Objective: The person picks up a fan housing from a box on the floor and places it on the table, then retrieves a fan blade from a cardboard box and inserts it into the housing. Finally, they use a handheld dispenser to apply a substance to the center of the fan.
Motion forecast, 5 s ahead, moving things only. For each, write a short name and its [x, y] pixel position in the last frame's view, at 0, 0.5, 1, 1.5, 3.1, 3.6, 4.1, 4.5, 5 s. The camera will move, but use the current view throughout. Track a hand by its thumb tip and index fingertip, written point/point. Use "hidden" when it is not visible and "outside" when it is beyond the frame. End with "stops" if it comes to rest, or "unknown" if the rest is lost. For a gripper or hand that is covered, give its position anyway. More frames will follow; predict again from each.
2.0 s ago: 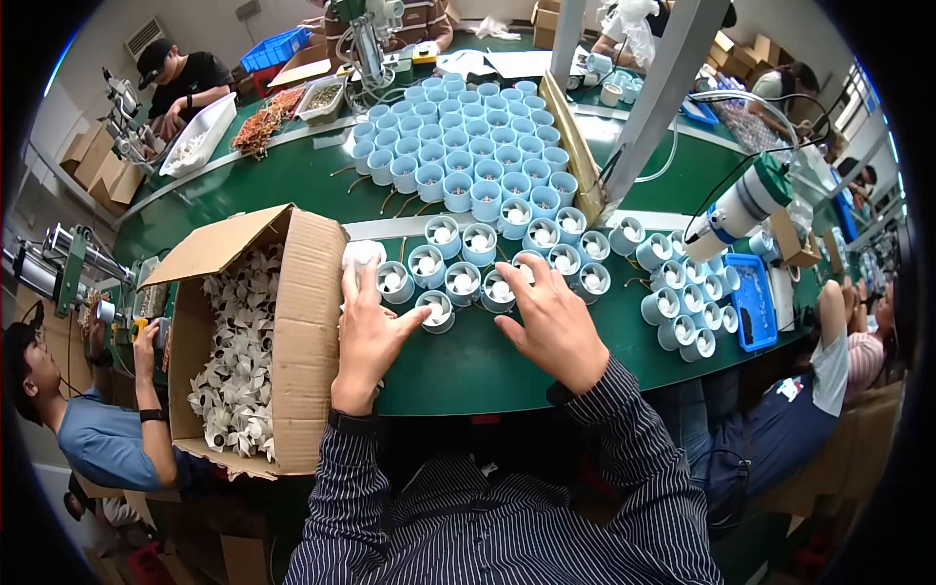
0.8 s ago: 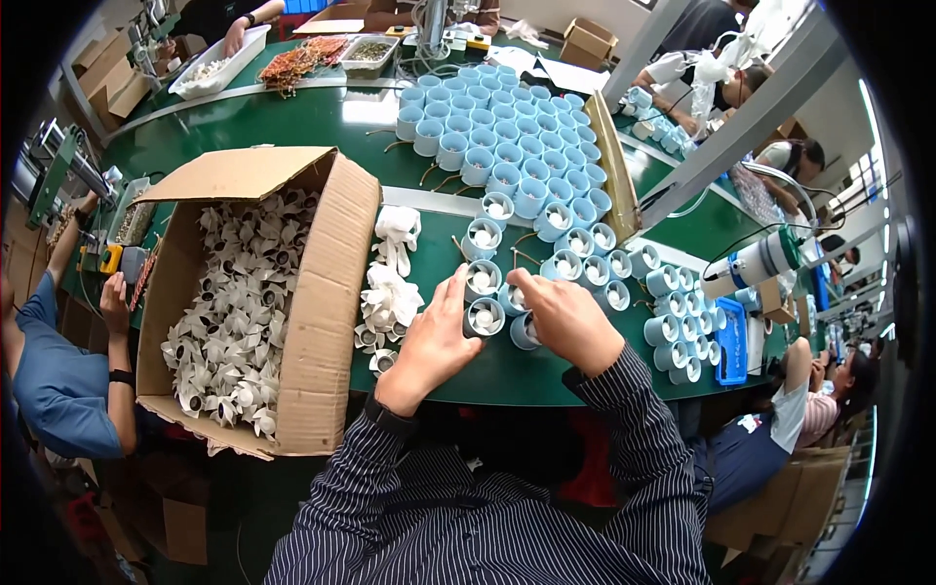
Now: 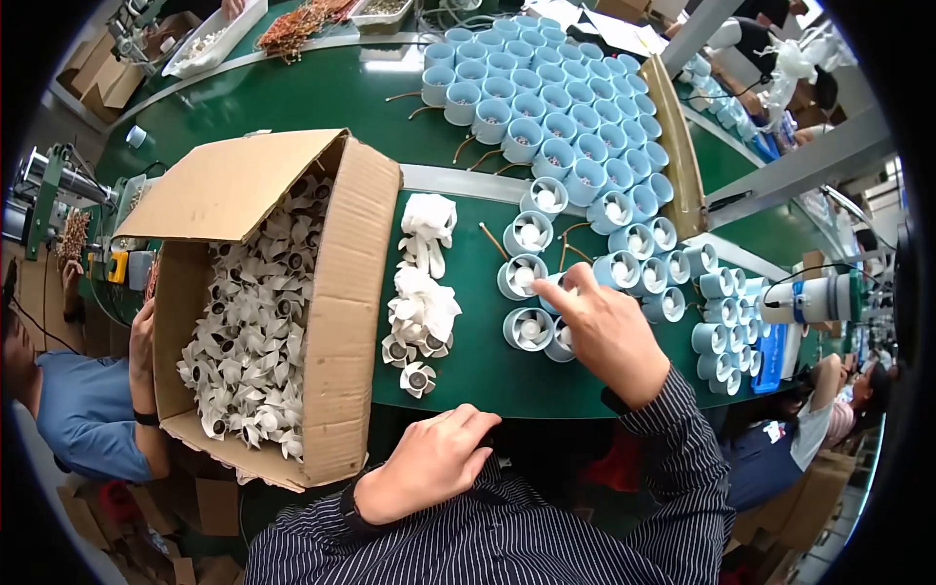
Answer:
bunch of blue fan housings with blades: [550, 304] [536, 298] [577, 308] [624, 336] [442, 470] [443, 472] hidden hidden hidden
blue fan housing with white blade: [528, 329] [528, 329] [528, 329] [528, 329] [528, 329] [528, 329] [528, 329] [528, 329] [555, 285]
left hand: [486, 453]/[494, 421] [454, 416]/[449, 386] [504, 416]/[500, 395] [457, 411]/[445, 390] [517, 453]/[520, 436] [500, 441]/[505, 421] [518, 466]/[525, 447] [515, 457]/[519, 437] [499, 448]/[500, 429]
right hand: [578, 317]/[559, 291] [546, 289]/[543, 279] [597, 310]/[586, 299] [647, 348]/[644, 328] [447, 477]/[442, 472] [434, 473]/[434, 473] [543, 538]/[541, 535] [568, 434]/[573, 422] [573, 274]/[565, 256]

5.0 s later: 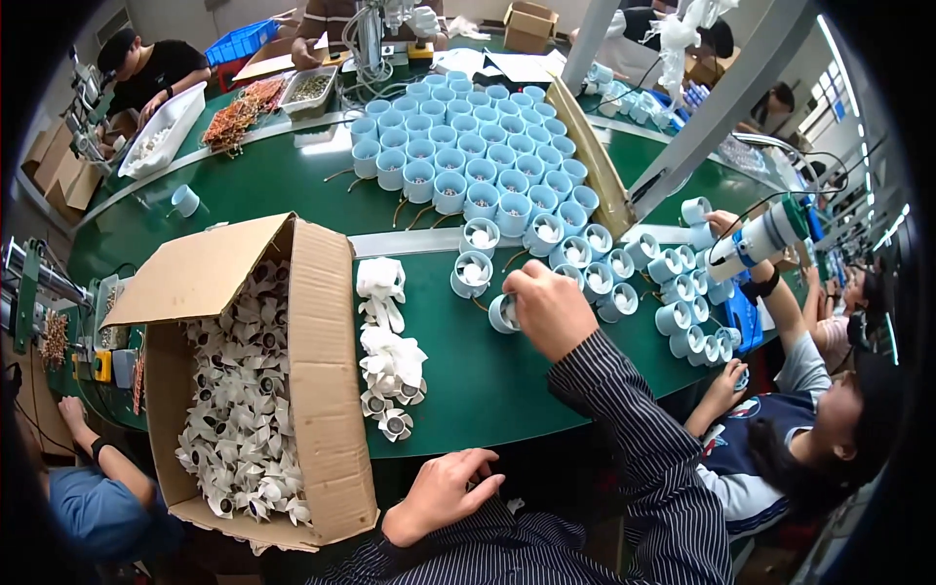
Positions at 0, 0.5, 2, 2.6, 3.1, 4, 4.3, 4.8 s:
blue fan housing with white blade: [506, 313] [493, 292] [457, 529] hidden hidden hidden hidden hidden
pair of blue fan housings with blades: [475, 256] [474, 260] [466, 524] hidden hidden hidden hidden hidden
bunch of blue fan housings with blades: [597, 285] [597, 285] [597, 285] [597, 285] [597, 285] [597, 304] [615, 311] [658, 309]
white fan blade: hidden hidden hidden hidden [471, 436] [487, 444] stops
left hand: [498, 477]/[494, 460] [505, 480]/[501, 461] [510, 448]/[503, 442] [482, 402]/[478, 399] [490, 419]/[495, 420] [507, 432]/[511, 428] stops
right hand: [520, 299]/[508, 285] [499, 275]/[487, 275] [468, 534]/[465, 533] [497, 561]/[495, 558] [595, 469]/[594, 461] [615, 290]/[606, 267] [631, 303]/[628, 282] [674, 312]/[683, 294]

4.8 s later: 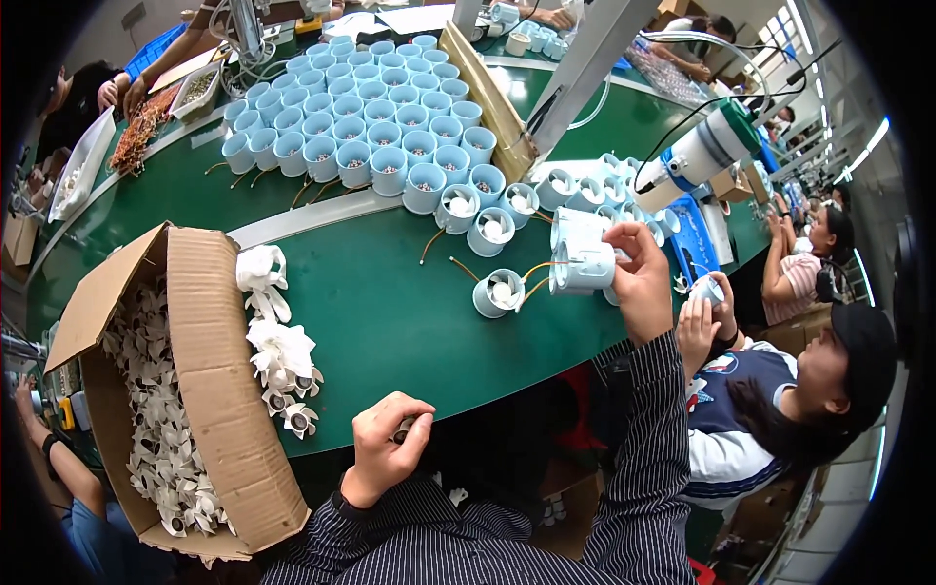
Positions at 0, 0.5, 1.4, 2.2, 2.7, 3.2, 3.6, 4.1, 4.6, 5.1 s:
bunch of blue fan housings with blades: [579, 253] [516, 305] [546, 519] [445, 510] hidden hidden hidden hidden hidden hidden
bunch of blue fan housings with blades: [490, 216] [490, 216] [490, 216] [490, 216] [490, 216] [490, 216] [507, 253] [469, 251] [552, 520] [450, 536]
white fan blade: [405, 427] [398, 427] [351, 393] [287, 332] [391, 419] [399, 418] [404, 421] [389, 417] [357, 398] [298, 322]
left hand: [422, 416]/[427, 411] [417, 414]/[420, 409] [359, 367]/[362, 360] [297, 300]/[307, 292] [390, 382]/[394, 382] [420, 403]/[422, 400] [422, 406]/[425, 402] [409, 398]/[415, 400] [359, 364]/[367, 361] [306, 290]/[317, 284]
right hand: [599, 254]/[609, 233] [535, 317]/[519, 292] [552, 531]/[555, 522] [436, 526]/[431, 527] [560, 511]/[554, 510] [519, 243]/[520, 220] [521, 232]/[512, 214] [490, 234]/[488, 230] [563, 531]/[566, 522] [448, 539]/[446, 536]

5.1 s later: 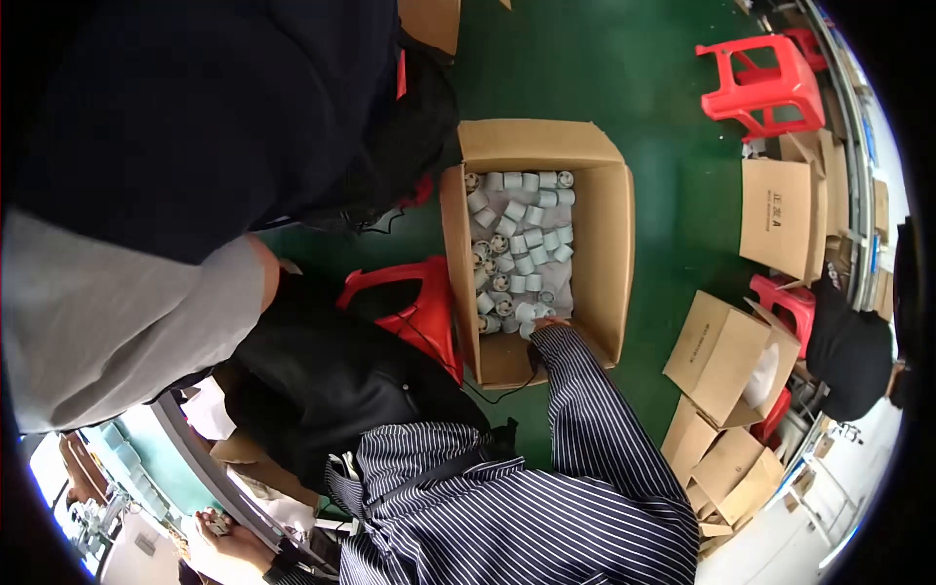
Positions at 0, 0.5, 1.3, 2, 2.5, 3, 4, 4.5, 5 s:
white fan blade: [216, 522] [216, 533] [238, 520] [230, 515] [226, 515] [200, 519] [206, 514] [209, 511] [220, 516]
bunch of empty blue fan housings: hidden hidden [103, 482] [124, 444] [141, 457] [137, 493] [161, 490] [161, 499] [161, 499]
empty blue fan housing: hidden hidden hidden hidden [102, 449] [109, 476] [134, 476] stops
left hand: [195, 521]/[192, 509] [195, 530]/[190, 519] [227, 508]/[224, 505] [216, 504]/[213, 501] [210, 505]/[208, 500] [187, 510]/[176, 508] [198, 491]/[168, 497] [203, 498]/[177, 507] [216, 504]/[189, 514]
right hand: [534, 324]/[532, 321] [516, 321]/[517, 320] [125, 482]/[116, 478] [114, 435]/[103, 426] [129, 432]/[122, 421] [102, 448]/[101, 446] [125, 446]/[121, 430] [109, 444]/[104, 433] [97, 421]/[88, 422]

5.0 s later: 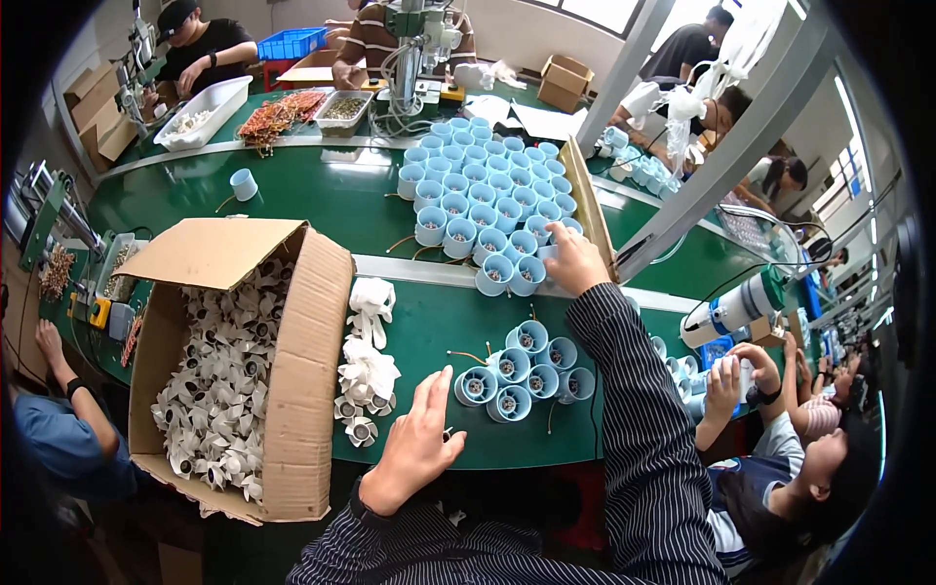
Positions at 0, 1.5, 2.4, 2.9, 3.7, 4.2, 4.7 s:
empty blue fan housing: [556, 252] [552, 326] [569, 314] [568, 310] [561, 318] [570, 331] [570, 331]
cluster of empty blue fan housings: [475, 219] [475, 219] [484, 234] [476, 235] [492, 254] [499, 266] [503, 273]
empty blue fan housing: hidden hidden hidden hidden [475, 261] [460, 273] [461, 296]
left hand: [460, 436]/[445, 368] [241, 369]/[232, 356] [429, 182]/[421, 184] [426, 155]/[429, 157] [447, 204]/[455, 206] [465, 230]/[478, 224] [485, 241]/[490, 232]
right hand: [549, 256]/[550, 233] [533, 333]/[528, 325] [574, 330]/[568, 313] [581, 325]/[582, 287] [560, 299]/[567, 268] [551, 295]/[562, 270] [545, 286]/[564, 263]

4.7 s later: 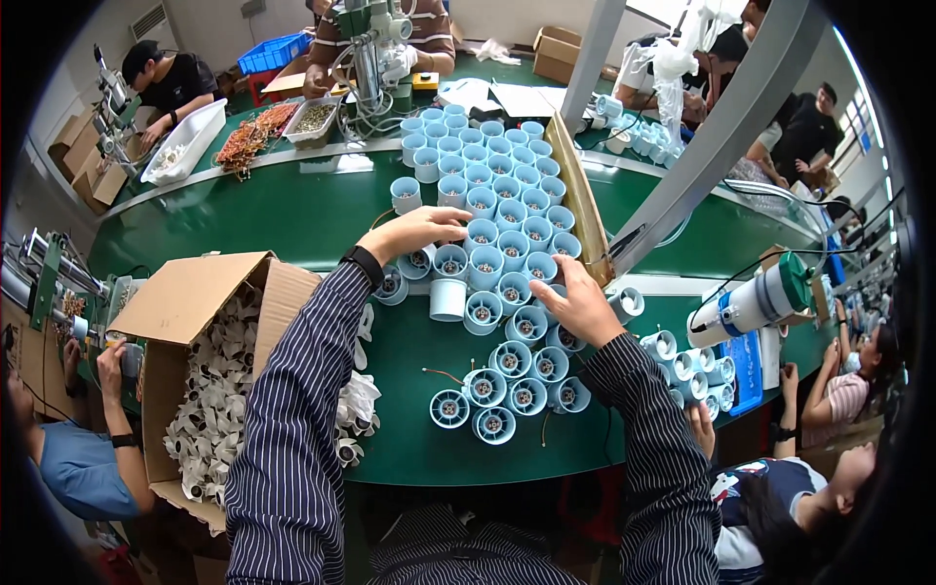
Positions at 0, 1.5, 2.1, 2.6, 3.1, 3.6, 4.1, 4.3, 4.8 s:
cluster of empty blue fan housings: [486, 273] [501, 295] [490, 298] [477, 311] [488, 334] [509, 329] [491, 324] [491, 327] [501, 337]
empty blue fan housing: [448, 300] [434, 332] [452, 364] stops
left hand: [465, 239]/[473, 227] [456, 286]/[464, 264] [441, 287]/[447, 272] [428, 278]/[421, 279] [450, 294]/[460, 280] [453, 272]/[457, 268] [451, 282]/[443, 282] [446, 299]/[437, 300] [483, 290]/[489, 284]
right hand: [535, 282]/[557, 253] [437, 349]/[442, 311] [455, 306]/[463, 296] [465, 273]/[480, 250] [465, 297]/[485, 277] [525, 266]/[529, 260] [523, 290]/[531, 272] [531, 295]/[535, 280] [552, 300]/[549, 288]

